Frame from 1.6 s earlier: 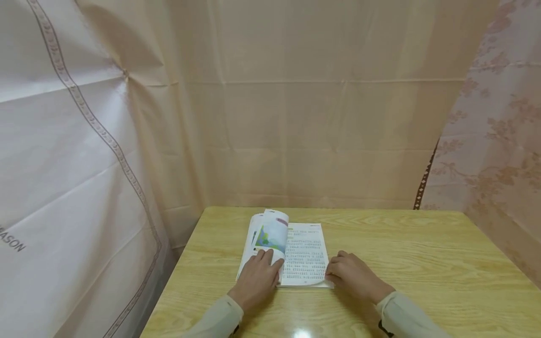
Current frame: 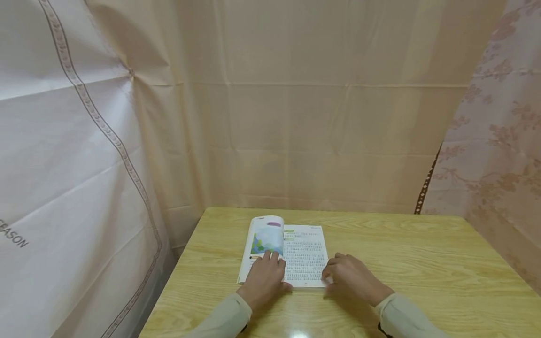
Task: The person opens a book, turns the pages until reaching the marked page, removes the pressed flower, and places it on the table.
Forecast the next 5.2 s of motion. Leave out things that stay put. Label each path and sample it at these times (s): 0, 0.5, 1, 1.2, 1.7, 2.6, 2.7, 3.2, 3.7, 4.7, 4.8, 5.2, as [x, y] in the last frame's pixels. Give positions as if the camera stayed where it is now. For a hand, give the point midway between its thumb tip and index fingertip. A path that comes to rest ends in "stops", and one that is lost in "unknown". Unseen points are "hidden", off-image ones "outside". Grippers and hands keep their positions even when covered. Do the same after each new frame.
left hand: [286, 279] [286, 278] [287, 278] [288, 279] [287, 259] [285, 261] [284, 266] [282, 274] [292, 277] [288, 258] [287, 260] [285, 271]
right hand: [324, 286] [324, 289] [324, 288] [326, 281] [323, 257] [325, 284] [325, 284] [325, 282] [323, 271] [325, 286] stops

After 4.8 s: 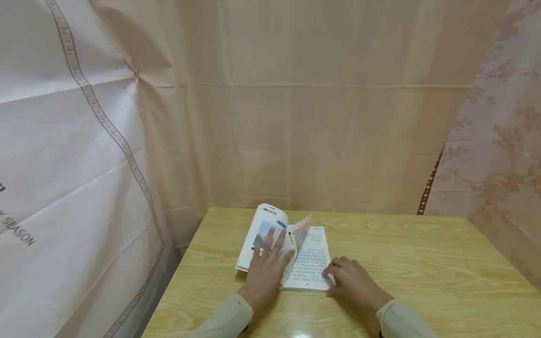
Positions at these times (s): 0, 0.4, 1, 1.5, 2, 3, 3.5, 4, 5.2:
left hand: [288, 259] [286, 270] [285, 272] [290, 275] [287, 254] [286, 273] [288, 280] [290, 272] [284, 270]
right hand: [326, 285] [326, 285] [327, 282] [324, 266] [324, 285] [324, 285] [325, 281] [322, 261] [324, 285]

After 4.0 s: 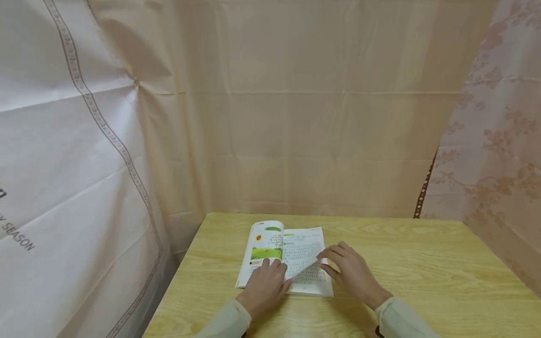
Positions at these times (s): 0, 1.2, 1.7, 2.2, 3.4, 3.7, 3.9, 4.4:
right hand: [319, 264] [322, 288] [323, 286] [327, 277] [322, 290] [322, 290] [323, 290] [325, 280]

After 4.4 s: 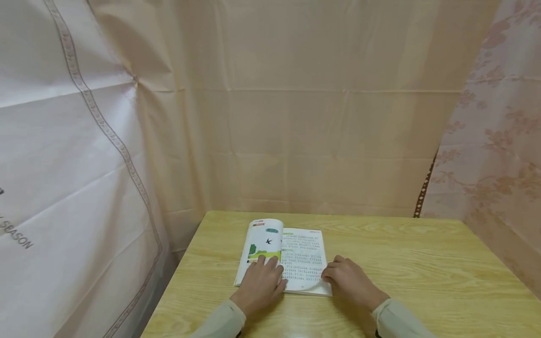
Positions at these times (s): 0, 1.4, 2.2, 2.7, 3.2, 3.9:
left hand: [282, 278] [276, 264] [283, 277] [289, 282] [289, 281] [284, 258]

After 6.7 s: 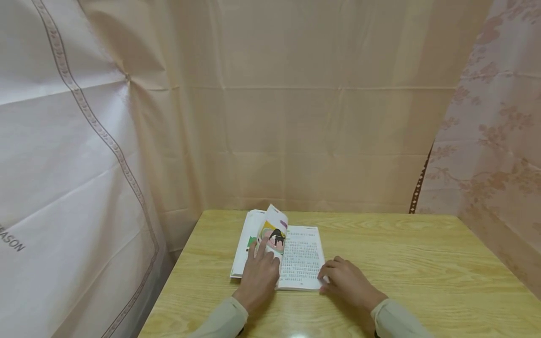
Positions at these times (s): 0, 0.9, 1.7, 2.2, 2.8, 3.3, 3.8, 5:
left hand: [275, 266] [280, 275] [283, 271] [278, 254] [277, 270] [282, 277] [284, 281] [278, 264]
right hand: [321, 285] [322, 281] [319, 261] [320, 284] [321, 284] [321, 282] [321, 281] [320, 285]

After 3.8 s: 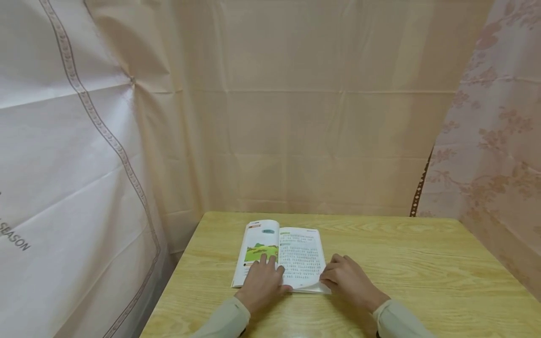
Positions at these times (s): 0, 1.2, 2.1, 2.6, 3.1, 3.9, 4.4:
left hand: [285, 282] [279, 266] [276, 273] [285, 279] [286, 278] [283, 262] [280, 268]
right hand: [321, 282] [320, 287] [321, 286] [322, 280] [320, 270] [320, 286] [322, 285]

